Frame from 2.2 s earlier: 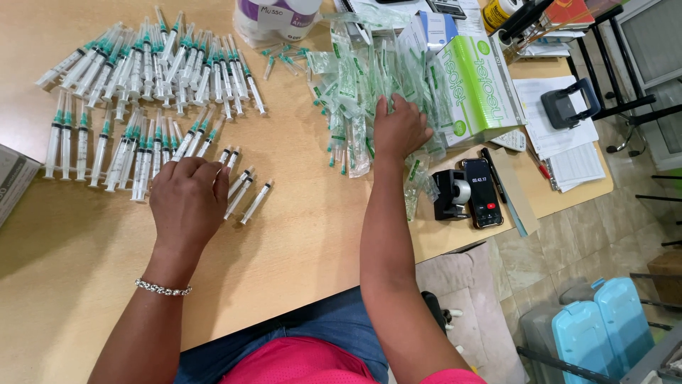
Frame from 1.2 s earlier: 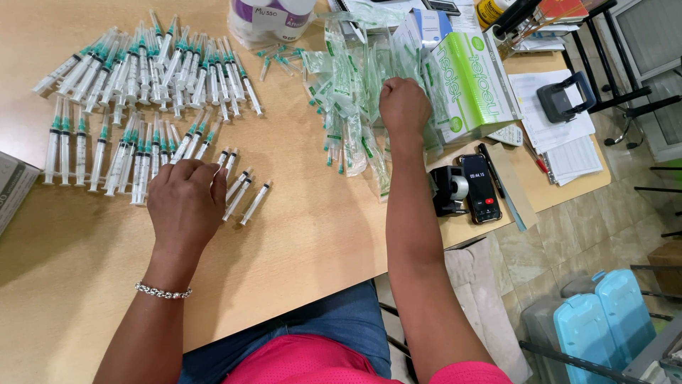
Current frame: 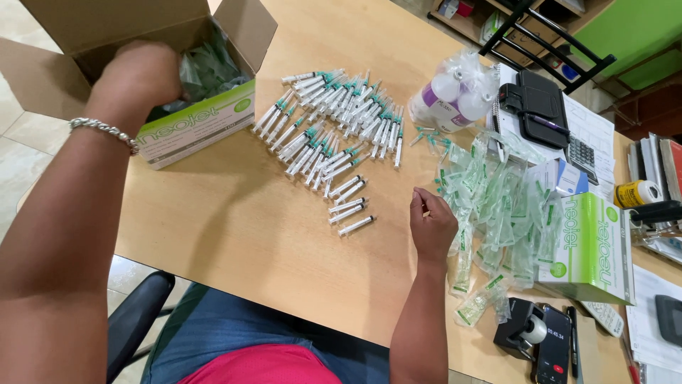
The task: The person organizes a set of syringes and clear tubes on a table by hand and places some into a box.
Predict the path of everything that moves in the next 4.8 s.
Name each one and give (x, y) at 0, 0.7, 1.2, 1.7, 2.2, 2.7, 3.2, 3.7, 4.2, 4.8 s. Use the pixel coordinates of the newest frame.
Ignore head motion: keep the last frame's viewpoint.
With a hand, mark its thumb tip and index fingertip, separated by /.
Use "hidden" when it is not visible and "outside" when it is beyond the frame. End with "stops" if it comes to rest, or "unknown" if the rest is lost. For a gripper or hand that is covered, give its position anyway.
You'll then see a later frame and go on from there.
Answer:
clear syringe without needle: hidden (272, 68) (380, 196) (371, 200) (365, 193) (387, 190) (348, 168) (304, 126) hidden hidden
clear syringe wrapper with green print: hidden (276, 67) (384, 197) (374, 200) (370, 194) (389, 192) (359, 174) (392, 173) (529, 212) (518, 220)
left hand: (181, 95)/(166, 96) (238, 93)/(251, 92) (365, 193)/(361, 192) (370, 199)/(357, 206) (362, 196)/(343, 195) (355, 182)/(357, 193) (341, 156)/(348, 156) (306, 122)/(308, 126) (374, 209)/(365, 194) (374, 204)/(367, 196)
right hand: (418, 196)/(416, 191) (411, 194)/(412, 185) (395, 204)/(396, 192) (378, 207)/(377, 195) (371, 196)/(372, 185) (389, 194)/(390, 186) (386, 197)/(389, 191) (421, 201)/(421, 201) (518, 232)/(522, 238) (500, 230)/(503, 231)

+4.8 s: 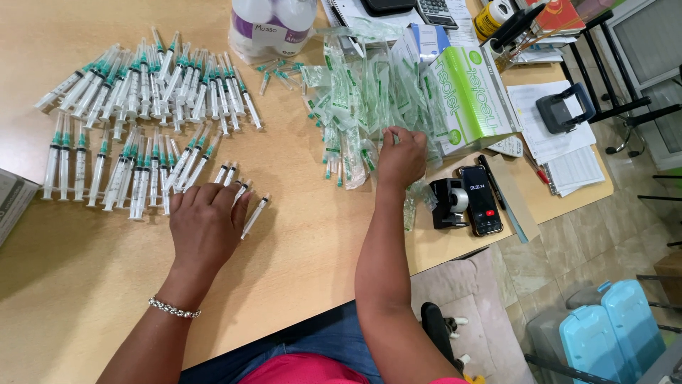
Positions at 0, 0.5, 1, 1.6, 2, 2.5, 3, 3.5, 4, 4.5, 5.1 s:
left hand: (247, 192)/(237, 186) (242, 191)/(235, 187) (241, 191)/(234, 186) (234, 190)/(229, 186) (233, 190)/(228, 187) (232, 189)/(228, 186) (232, 190)/(228, 187) (232, 190)/(228, 188) (223, 190)/(219, 183) outside outside
right hand: (388, 132)/(392, 132) (386, 129)/(386, 121) (407, 137)/(405, 116) (375, 128)/(371, 117) (374, 125)/(373, 115) (375, 123)/(372, 117) (376, 129)/(376, 118) (373, 129)/(372, 118) (383, 125)/(385, 111) (355, 130)/(346, 123) (335, 137)/(327, 131)

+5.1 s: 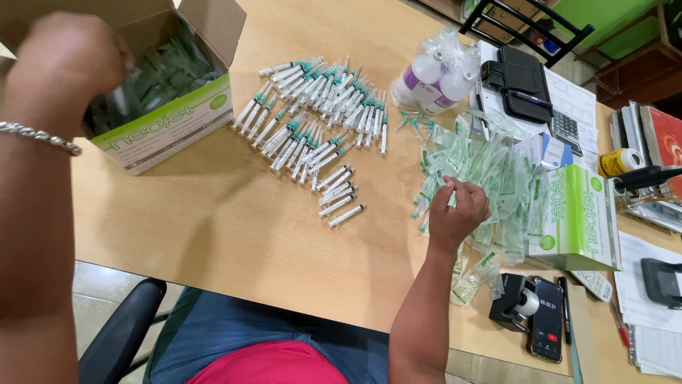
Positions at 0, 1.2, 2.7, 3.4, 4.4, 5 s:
clear syringe without needle: (120, 100) (349, 191) (292, 142) (337, 174) (337, 181) (337, 181)
clear syringe wrapper with green print: (120, 102) (361, 189) (356, 165) (507, 181) (501, 171) hidden
left hand: (113, 68)/(130, 71) (353, 187)/(353, 180) (303, 130)/(313, 135) (347, 183)/(350, 173) (347, 186)/(350, 178) (279, 111)/(283, 102)
right hand: (452, 187)/(447, 180) (370, 189)/(366, 182) (382, 187)/(385, 189) (496, 204)/(502, 205) (492, 185)/(489, 182) (475, 181)/(472, 176)

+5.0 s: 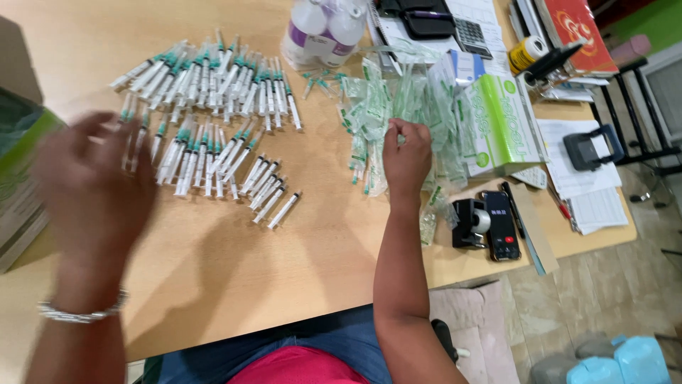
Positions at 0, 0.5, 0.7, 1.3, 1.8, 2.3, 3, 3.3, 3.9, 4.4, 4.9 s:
clear syringe without needle: hidden hidden hidden outside outside (278, 180) (276, 181) (268, 183) (264, 171) stops
clear syringe wrapper with green print: hidden hidden hidden outside outside (280, 179) (278, 181) (269, 185) (264, 169) (266, 170) (269, 173)
left hand: (135, 134)/(134, 120) outside outside outside outside (267, 195)/(277, 176) (255, 172)/(259, 181) (249, 166)/(256, 177) (246, 170)/(241, 170) (254, 171)/(248, 172) (249, 168)/(249, 165)
right hand: (393, 127)/(390, 122) (317, 147)/(312, 141) (318, 149)/(312, 143) (320, 150)/(315, 144) (318, 151)/(313, 143) (296, 175)/(296, 170) (281, 188)/(275, 169) (283, 187)/(282, 193) (285, 182)/(278, 170) (287, 178)/(281, 167) (293, 177)/(286, 174)

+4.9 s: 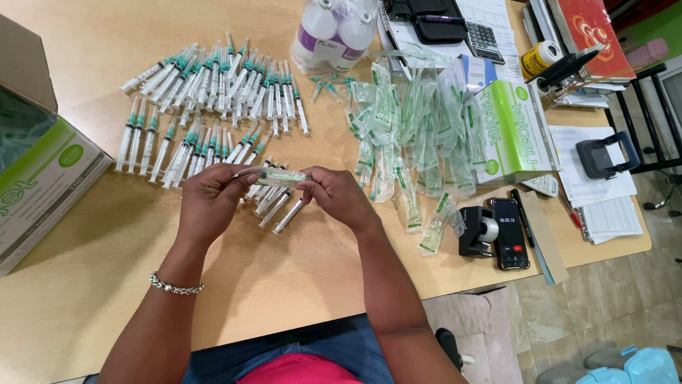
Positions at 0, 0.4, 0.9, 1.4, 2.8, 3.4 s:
clear syringe without needle: (273, 177) (270, 178) (277, 182) (270, 187) (176, 157) (259, 165)
clear syringe wrapper with green print: (276, 177) (274, 178) (280, 182) (272, 187) (258, 171) (450, 127)
left hand: (256, 173)/(256, 170) (249, 169)/(250, 163) (271, 179)/(271, 178) (260, 191)/(245, 199) (159, 149)/(178, 151) (266, 176)/(261, 165)
right hand: (299, 182)/(293, 179) (298, 186)/(303, 200) (290, 187)/(287, 176) (280, 188)/(271, 176) (301, 180)/(299, 179) (448, 150)/(452, 146)

